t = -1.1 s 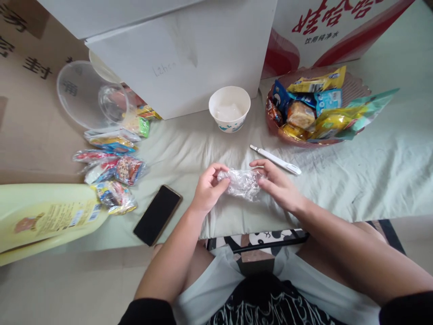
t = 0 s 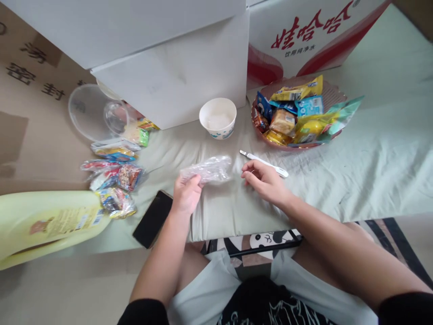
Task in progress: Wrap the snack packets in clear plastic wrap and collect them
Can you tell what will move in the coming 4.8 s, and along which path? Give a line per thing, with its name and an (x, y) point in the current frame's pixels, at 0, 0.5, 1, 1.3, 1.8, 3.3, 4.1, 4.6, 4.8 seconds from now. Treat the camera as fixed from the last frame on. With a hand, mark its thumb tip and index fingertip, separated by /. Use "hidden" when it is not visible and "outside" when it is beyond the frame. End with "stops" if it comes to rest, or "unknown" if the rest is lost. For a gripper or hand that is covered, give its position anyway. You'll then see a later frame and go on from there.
crumpled clear plastic wrap: (208, 171) (208, 110) hidden hidden hidden hidden hidden hidden hidden
clear plastic wrap sheet: (131, 177) (131, 177) (131, 179) (131, 180) (132, 181) (219, 175) (211, 176) (214, 175) (221, 183)
blue snack packet: hidden hidden hidden hidden hidden (223, 178) (214, 175) (216, 177) (221, 182)
brown-orange snack packet: (129, 176) (129, 176) (131, 178) (132, 179) (134, 180) (216, 164) hidden hidden hidden
white utility knife: (265, 163) (265, 163) (265, 163) (265, 163) (265, 163) (252, 165) (247, 174) (250, 165) (254, 165)
left hand: (204, 176)/(198, 172) (208, 117)/(204, 117) (232, 126)/(238, 121) (212, 77)/(215, 91) (142, 182)/(134, 170) (215, 176)/(209, 160) (213, 183)/(210, 165) (224, 180)/(215, 168) (227, 182)/(225, 175)
right hand: (242, 174)/(242, 174) (244, 178)/(243, 181) (245, 176)/(243, 182) (248, 175)/(247, 180) (247, 183)/(248, 185) (256, 168)/(250, 163) (258, 176)/(252, 172) (251, 175)/(246, 172) (240, 187)/(234, 180)

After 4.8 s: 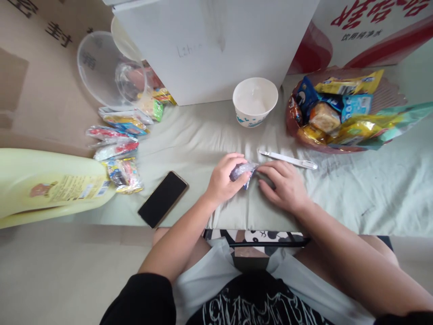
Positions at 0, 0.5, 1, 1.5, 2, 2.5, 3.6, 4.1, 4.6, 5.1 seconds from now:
clear plastic wrap sheet: (244, 172) (244, 178) (235, 170) (238, 157) (243, 161) (245, 163) (247, 167) (242, 162) (243, 157) (247, 156)
blue snack packet: (242, 172) (250, 188) (246, 182) (243, 159) (244, 161) (250, 163) (249, 167) (248, 164) (248, 157) (248, 156)
brown-orange snack packet: hidden hidden hidden hidden hidden hidden hidden (248, 153) (249, 161) (251, 168)
left hand: (249, 172)/(248, 165) (231, 155)/(230, 161) (214, 151)/(214, 153) (199, 151)/(193, 146) (225, 158)/(227, 155) (219, 154)/(221, 157) (227, 157)/(226, 162) (206, 146)/(207, 148) (209, 149)/(205, 148) (192, 140)/(198, 152)
right hand: (260, 180)/(255, 172) (253, 189)/(251, 173) (257, 186)/(254, 187) (292, 168)/(285, 168) (269, 172)/(262, 166) (279, 166)/(271, 167) (276, 170)/(270, 171) (284, 167)/(277, 170) (286, 162)/(286, 152) (306, 154)/(303, 152)

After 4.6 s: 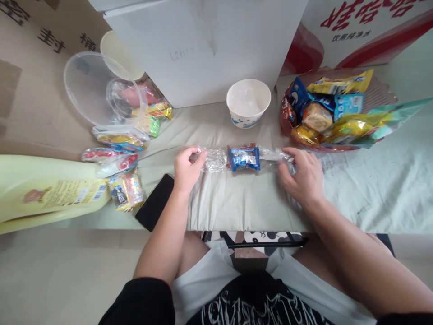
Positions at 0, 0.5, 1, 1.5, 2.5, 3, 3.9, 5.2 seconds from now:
clear plastic wrap sheet: (238, 158) (242, 157) (244, 166) (244, 160) (244, 166) (244, 165) (242, 192) (241, 173)
blue snack packet: (244, 158) (243, 157) (247, 166) (243, 160) (242, 169) (243, 168) hidden hidden
brown-orange snack packet: (244, 162) (246, 170) (247, 177) (245, 172) (239, 162) (239, 160) (237, 188) (241, 173)
left hand: (205, 151)/(200, 150) (187, 143)/(194, 154) (205, 150)/(202, 151) (206, 150)/(202, 147) (196, 165)/(198, 162) (204, 163)/(208, 166) (210, 163)/(213, 168) (211, 161)/(211, 161)
right hand: (281, 162)/(281, 153) (300, 154)/(298, 152) (300, 156)/(294, 154) (291, 162)/(292, 154) (295, 166)/(305, 166) (289, 167)/(283, 169) (279, 170)/(273, 171) (268, 175)/(269, 173)

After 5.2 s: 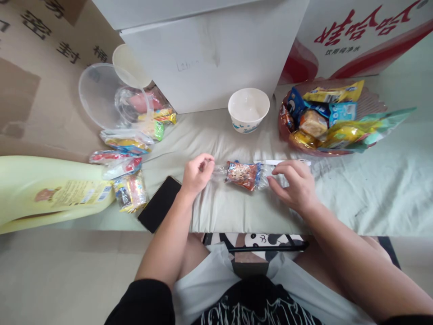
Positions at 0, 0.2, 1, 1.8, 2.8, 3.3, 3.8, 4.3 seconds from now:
clear plastic wrap sheet: (242, 175) (239, 174) (242, 173) (241, 178) (240, 182) (236, 185) (236, 196) (234, 197)
brown-orange snack packet: (242, 175) (242, 174) (246, 173) (245, 176) (238, 178) (237, 180) (238, 187) (240, 189)
left hand: (213, 164)/(213, 164) (225, 174)/(217, 159) (221, 170)/(220, 173) (220, 165)/(214, 174) (227, 178)/(211, 180) (223, 168)/(217, 175) (229, 176)/(224, 184) (231, 198)/(233, 183)
right hand: (268, 178)/(269, 175) (258, 186)/(258, 177) (267, 176)/(262, 168) (266, 187)/(263, 191) (261, 185)/(254, 178) (256, 194)/(251, 182) (251, 214)/(252, 188) (250, 194)/(252, 182)

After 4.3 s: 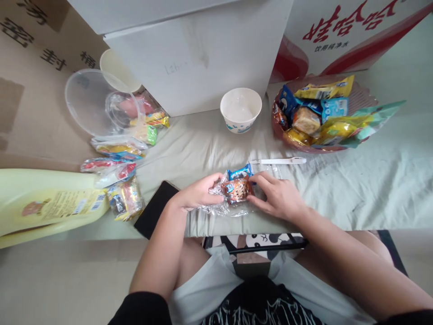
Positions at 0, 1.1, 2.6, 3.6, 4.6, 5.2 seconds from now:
clear plastic wrap sheet: (231, 200) (233, 200) (231, 203) (256, 193) (254, 193) (250, 191)
blue snack packet: (239, 172) (237, 191) (239, 193) (332, 136) (344, 83) (305, 93)
brown-orange snack packet: (237, 190) (240, 181) (244, 189) (372, 123) (413, 44) (337, 57)
left hand: (227, 201)/(230, 185) (228, 170)/(228, 179) (232, 172)/(229, 181) (232, 171)/(230, 183) (234, 169)/(230, 180) (237, 172)/(231, 183)
right hand: (247, 195)/(248, 183) (244, 194)/(245, 175) (246, 196)/(241, 179) (328, 142)/(358, 117) (345, 78)/(372, 54) (308, 79)/(327, 64)

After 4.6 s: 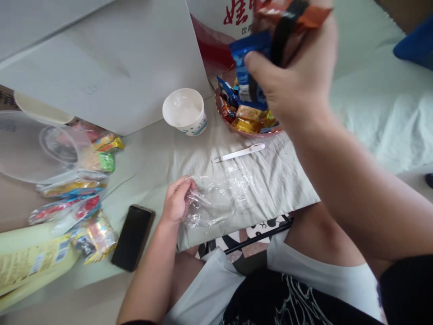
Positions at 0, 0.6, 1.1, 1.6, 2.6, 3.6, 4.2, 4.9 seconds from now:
clear plastic wrap sheet: (220, 196) (214, 196) (213, 198) (210, 197) (209, 194) (187, 187) (188, 182) (192, 179)
blue snack packet: (250, 70) (233, 85) (226, 98) (221, 109) stops
brown-orange snack packet: (294, 15) (247, 42) (220, 83) (304, 25) (293, 75) stops
left hand: (192, 178)/(193, 190) (194, 181)/(195, 193) (195, 183)/(195, 195) (194, 181)/(195, 194) (193, 182)/(194, 195) (153, 170)/(162, 181) (152, 171)/(156, 181) (158, 175)/(155, 183)
right hand: (251, 63)/(263, 34) (230, 71)/(241, 51) (212, 98)/(221, 81) (297, 29)/outside (278, 25)/(287, 46) (217, 196)/(220, 202) (220, 189)/(226, 194) (227, 174)/(240, 183)

